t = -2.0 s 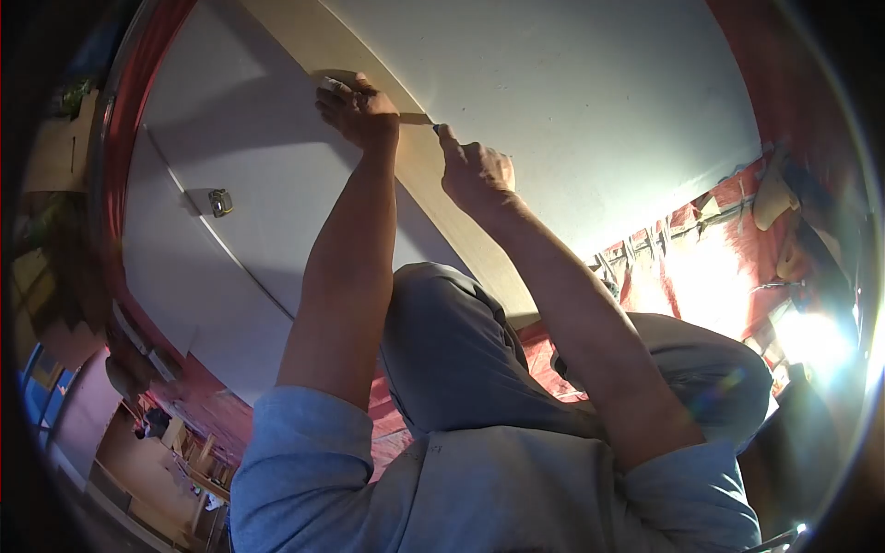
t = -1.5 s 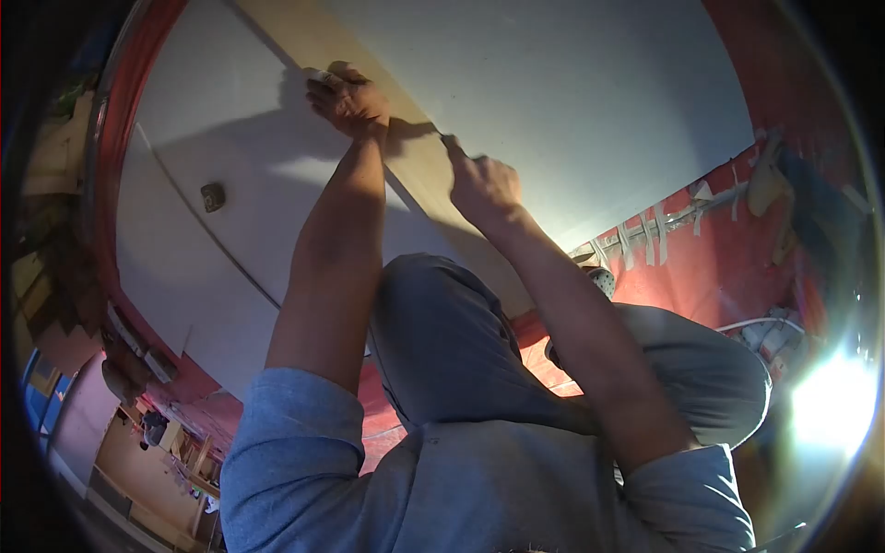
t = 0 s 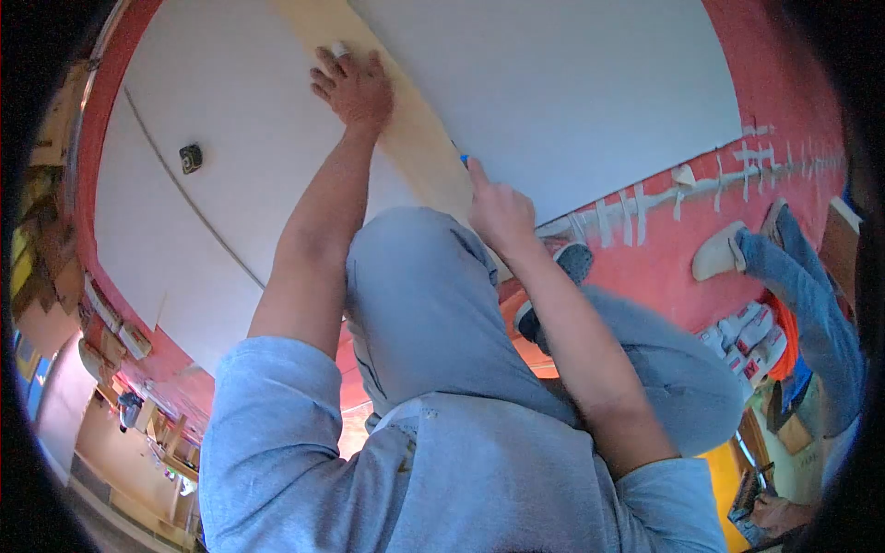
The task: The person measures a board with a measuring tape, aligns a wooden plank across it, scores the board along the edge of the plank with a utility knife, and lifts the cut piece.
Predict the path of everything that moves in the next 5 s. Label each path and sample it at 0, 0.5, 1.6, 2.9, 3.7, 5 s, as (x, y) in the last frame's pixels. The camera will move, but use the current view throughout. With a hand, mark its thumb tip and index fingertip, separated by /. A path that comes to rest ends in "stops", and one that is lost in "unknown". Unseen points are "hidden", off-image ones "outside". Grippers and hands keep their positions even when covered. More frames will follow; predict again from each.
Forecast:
long light wooden plank: (373, 100) (380, 98) (376, 95) (386, 104) (384, 110) (390, 111)
blue utility knife: (465, 160) (490, 201) (464, 143) (516, 245) (505, 226) (519, 246)
right hand: (477, 198)/(475, 164) (503, 238)/(499, 200) (473, 176)/(478, 141) (530, 284)/(524, 242) (514, 254)/(518, 221) (533, 279)/(530, 244)

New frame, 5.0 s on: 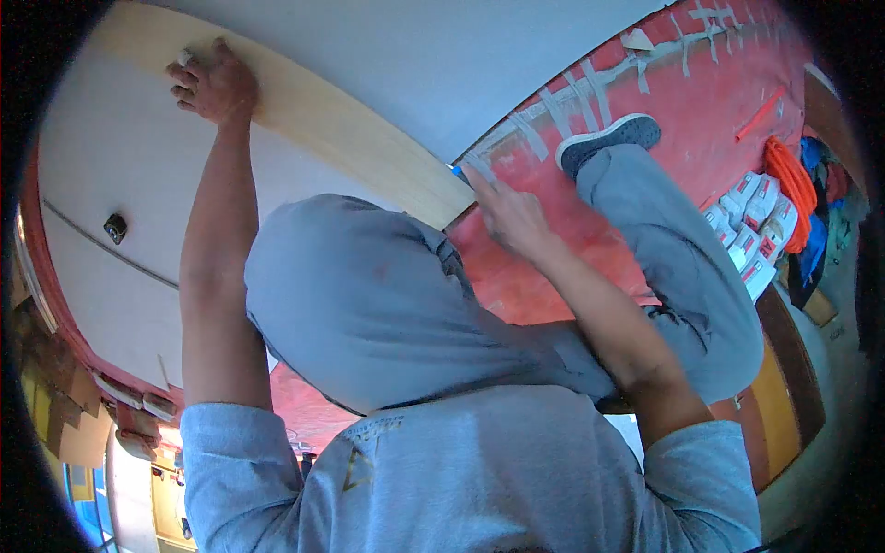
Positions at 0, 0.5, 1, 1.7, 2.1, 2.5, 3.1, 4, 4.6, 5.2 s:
long light wooden plank: (263, 86) (262, 89) (264, 89) (268, 90) (265, 89) (273, 94) (289, 104) (279, 91) stops
blue utility knife: (458, 171) (462, 177) (470, 182) (468, 152) (465, 144) (462, 155) (457, 174) (442, 158) (447, 166) (462, 178)
left hand: (225, 40)/(186, 56) (237, 33)/(182, 60) (245, 29)/(176, 57) stops
right hand: (488, 204)/(470, 165) (486, 207)/(472, 170) (481, 208)/(477, 172) (454, 178)/(461, 166) (454, 176)/(461, 162) unknown

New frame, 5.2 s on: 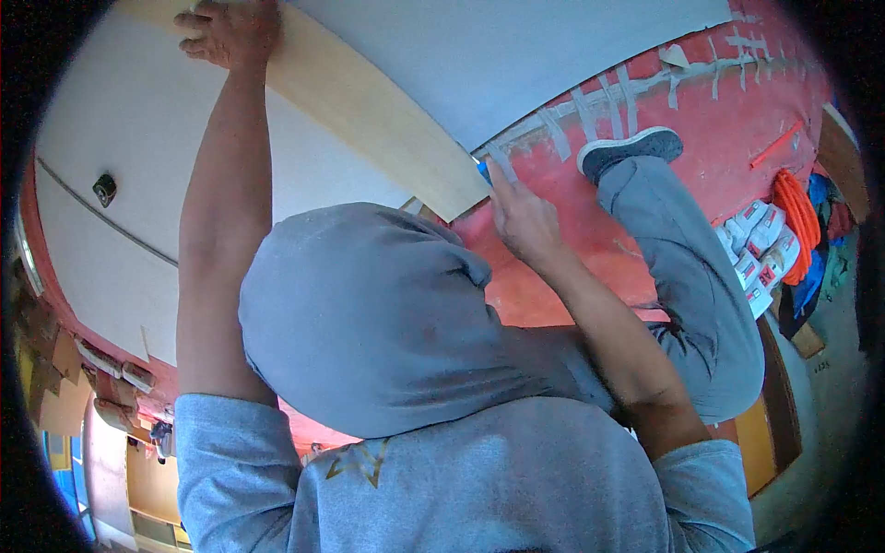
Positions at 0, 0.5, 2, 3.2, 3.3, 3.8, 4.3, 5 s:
right hand: (496, 198)/(496, 162) (487, 186)/(484, 148) (498, 194)/(493, 157) (499, 202)/(491, 159) (500, 200)/(492, 156) (508, 207)/(498, 169) (505, 210)/(499, 171) (498, 193)/(495, 158)

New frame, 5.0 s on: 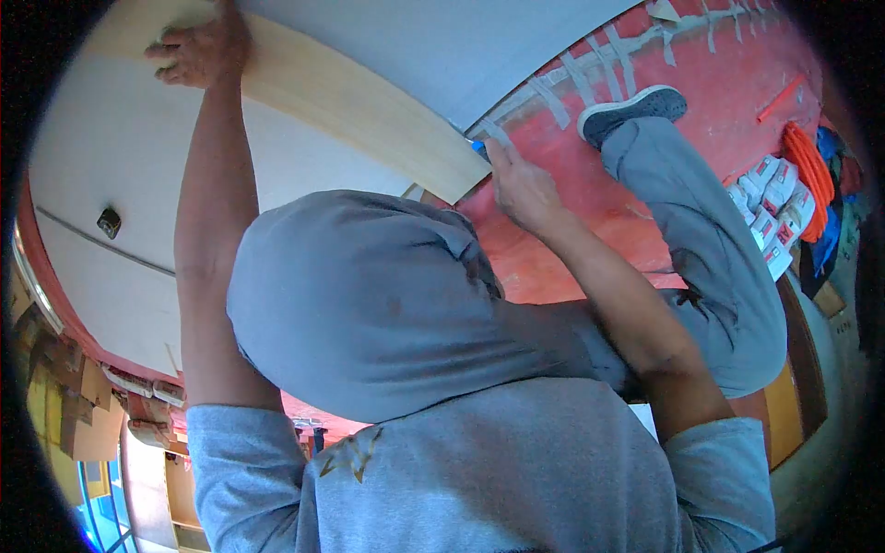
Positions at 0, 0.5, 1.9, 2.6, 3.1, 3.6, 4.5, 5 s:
long light wooden plank: (265, 59) (266, 62) (261, 60) (229, 36) (180, 12) (173, 10) (154, 113) (163, 131)
blue utility knife: (478, 148) (481, 150) (471, 143) (525, 94) (785, 49) (810, 146) (624, 18) (612, 5)
left hand: (222, 0)/(162, 34) outside/(157, 40) outside/(157, 40) outside/(162, 36) (208, 5)/(148, 46) (211, 8)/(155, 44) (173, 115)/(113, 142) (205, 147)/(146, 163)
right hand: (497, 170)/(489, 134) (494, 173)/(490, 139) (488, 165)/(482, 136) (523, 111)/(524, 89) unknown

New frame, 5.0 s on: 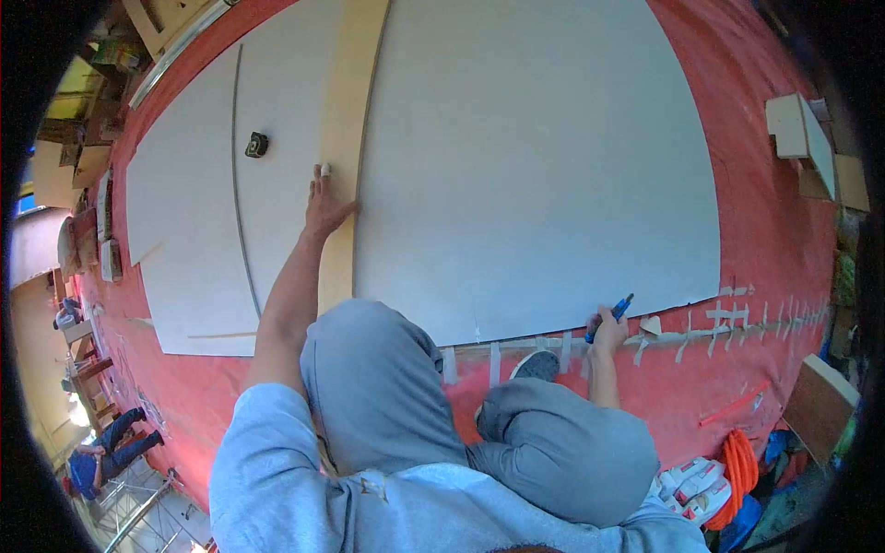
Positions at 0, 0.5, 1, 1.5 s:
long light wooden plank: (340, 159) (342, 165) (341, 176) (344, 189)
blue utility knife: (615, 311) (538, 251) (515, 240) (517, 238)
left hand: (355, 205)/(324, 164) (356, 232)/(314, 212) (334, 291)/(302, 285) (257, 320)/(249, 334)
right hand: (603, 305)/(606, 308) (529, 261)/(542, 245) (505, 265)/(525, 254) (507, 265)/(526, 254)

